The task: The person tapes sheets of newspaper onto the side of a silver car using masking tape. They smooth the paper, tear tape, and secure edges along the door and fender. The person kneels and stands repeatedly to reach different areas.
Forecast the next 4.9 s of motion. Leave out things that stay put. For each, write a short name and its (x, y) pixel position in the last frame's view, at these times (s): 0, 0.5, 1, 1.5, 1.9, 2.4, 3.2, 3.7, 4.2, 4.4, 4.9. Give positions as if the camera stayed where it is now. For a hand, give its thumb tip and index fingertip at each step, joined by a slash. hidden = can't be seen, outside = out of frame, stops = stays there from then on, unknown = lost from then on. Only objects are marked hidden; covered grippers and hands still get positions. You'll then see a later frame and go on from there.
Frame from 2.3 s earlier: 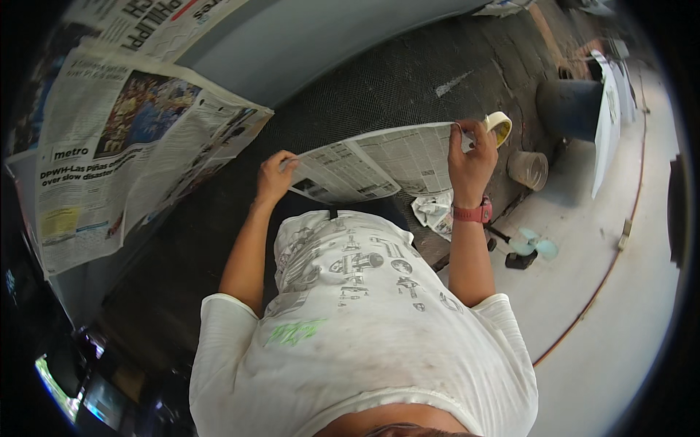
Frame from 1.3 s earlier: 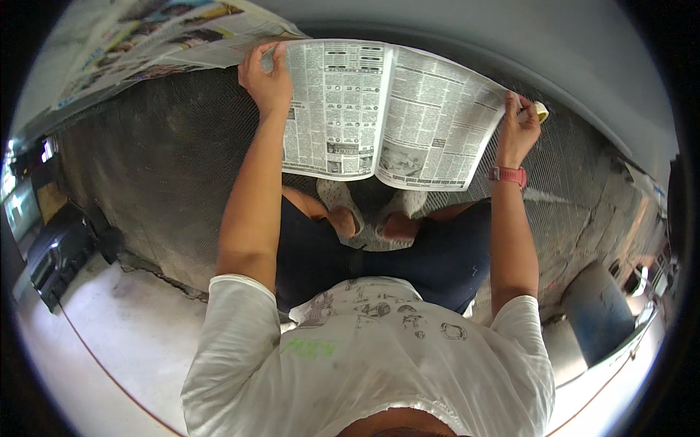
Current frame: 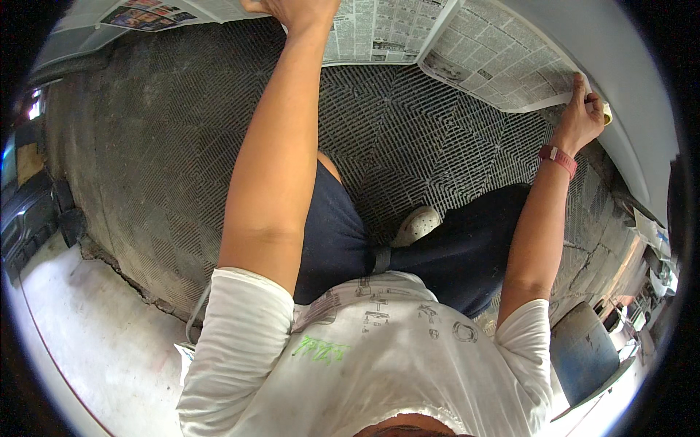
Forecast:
masking tape roll: (604, 113) (605, 113) (605, 116) (604, 115) (599, 122) hidden hidden (592, 135) (523, 119) (483, 122) (417, 145)
black-and-white newspaper sheet: (435, 33) (434, 34) (433, 35) (426, 38) (418, 38) (414, 33) (405, 14) (419, 19) stops
left hand: outside outside outside outside outside (452, 14)/outside (532, 76)/(534, 25) (518, 77)/(550, 51) (286, 5)/outside (276, 14)/outside (395, 102)/(395, 102)
right hand: (578, 75)/(576, 90) (576, 74)/(577, 93) (577, 76)/(577, 92) (578, 77)/(576, 93) (572, 72)/(573, 86) (573, 66)/(572, 76) (576, 67)/(574, 77) (591, 100)/(587, 103) (513, 126)/(527, 111) (469, 139)/(495, 97) (429, 151)/(416, 118)

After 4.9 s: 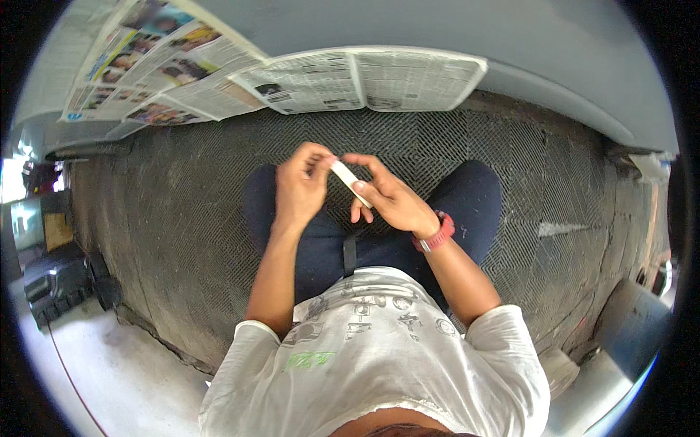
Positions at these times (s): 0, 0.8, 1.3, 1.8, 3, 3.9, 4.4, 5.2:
masking tape roll: (351, 182) (437, 128) (470, 122) (455, 101) (439, 144) (141, 198) (162, 186) (138, 224)
black-and-white newspaper sheet: hidden hidden hidden hidden hidden outside outside (239, 433)
left hand: (329, 157)/(329, 157) (357, 143)/(352, 117) (268, 177)/(262, 165) (272, 186)/(264, 175) (257, 334)/(269, 333) (255, 381)/(269, 380) (259, 400)/(248, 408) outside
right hand: (355, 184)/(345, 163) (405, 121)/(404, 126) (456, 83)/(454, 95) (452, 79)/(451, 92) (432, 195)/(416, 187) (148, 221)/(162, 208) (166, 201)/(178, 189) (150, 246)/(158, 236)

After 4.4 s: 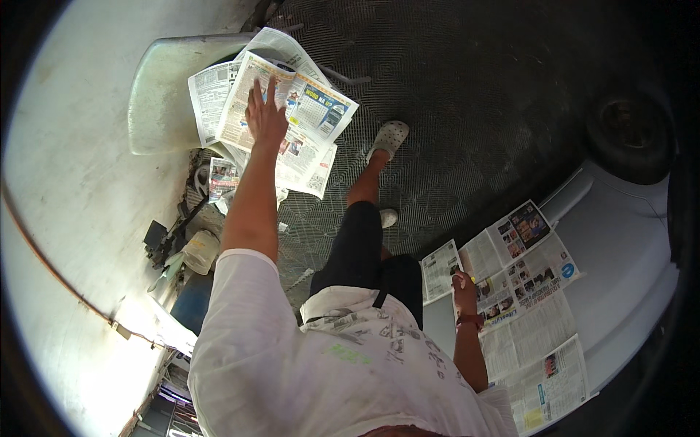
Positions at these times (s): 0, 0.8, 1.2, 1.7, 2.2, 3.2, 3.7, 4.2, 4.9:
masking tape roll: (459, 280) (480, 254) (472, 262) (509, 269) (567, 267) (499, 403) (420, 416) (366, 405) (355, 404)
black-and-white newspaper sheet: (210, 96) (238, 84) (180, 99) outside (558, 237) (518, 410) (404, 415) (367, 422) (360, 411)
left hand: (284, 107)/(272, 77) (221, 149)/(195, 145) (150, 139)/(146, 128) (289, 80)/(283, 77) (544, 271)/(548, 259) (531, 397)/(532, 395) (432, 412)/(440, 410) (382, 416)/(383, 418) (368, 403)/(366, 402)
right hand: (453, 277)/(455, 271) (463, 252)/(466, 243) (455, 255)/(454, 250) (487, 266)/(503, 249) (535, 271)/(545, 265) (498, 404)/(507, 400) (419, 419)/(425, 414) (371, 408)/(370, 403) (363, 409)/(358, 401)

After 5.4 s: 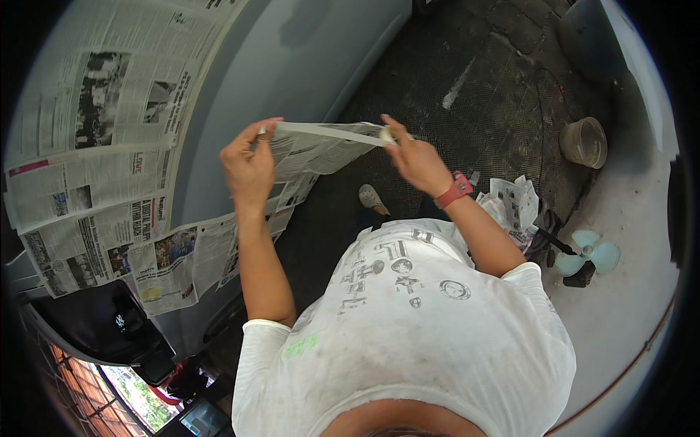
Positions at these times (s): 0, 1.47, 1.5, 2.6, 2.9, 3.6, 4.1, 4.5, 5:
masking tape roll: (389, 135) (338, 71) (326, 81) (384, 50) (365, 113) (377, 87) (372, 87) (382, 55) (383, 46)
black-and-white newspaper sheet: (323, 150) (344, 124) (331, 134) (346, 184) (384, 176) (347, 150) (351, 118) (366, 126) (362, 111)
left hand: (272, 119)/(274, 119) (299, 123)/(291, 117) (291, 128)/(286, 124) (276, 198)/(245, 183) (350, 166)/(346, 164) (353, 167)/(353, 149) (361, 159)/(348, 133) (348, 158)/(346, 159) (321, 139)/(317, 140)
right hand: (389, 146)/(388, 116) (333, 116)/(307, 93) (335, 125)/(298, 99) (372, 85)/(369, 81) (375, 138)/(362, 131) (367, 123)/(357, 95) (374, 120)/(372, 115) (375, 77)/(380, 71) (372, 60)/(375, 56)

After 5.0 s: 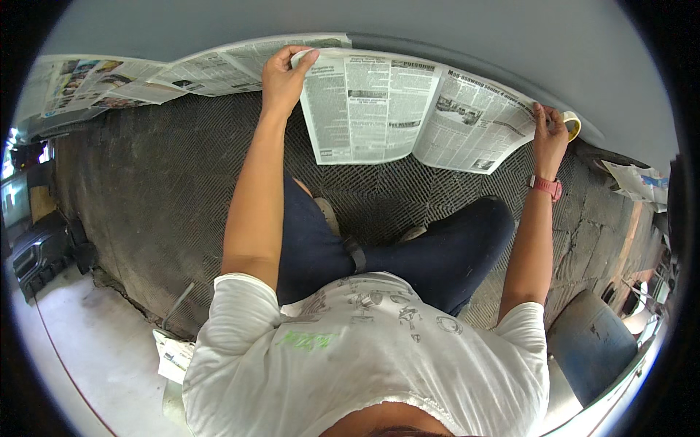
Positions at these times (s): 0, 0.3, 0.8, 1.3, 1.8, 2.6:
black-and-white newspaper sheet: (427, 113) (434, 88) (434, 89) (437, 89) (439, 86) (445, 88)
left hand: (319, 53)/(313, 49) (328, 39)/(323, 38) (334, 35)/(324, 35) (331, 36)/(317, 40) (309, 34)/(298, 40) (430, 72)/(388, 32)
right hand: (536, 105)/(538, 108) (545, 97)/(547, 102) (546, 92)/(550, 98) (547, 91)/(552, 96) (543, 93)/(549, 97) (539, 86)/(543, 96)

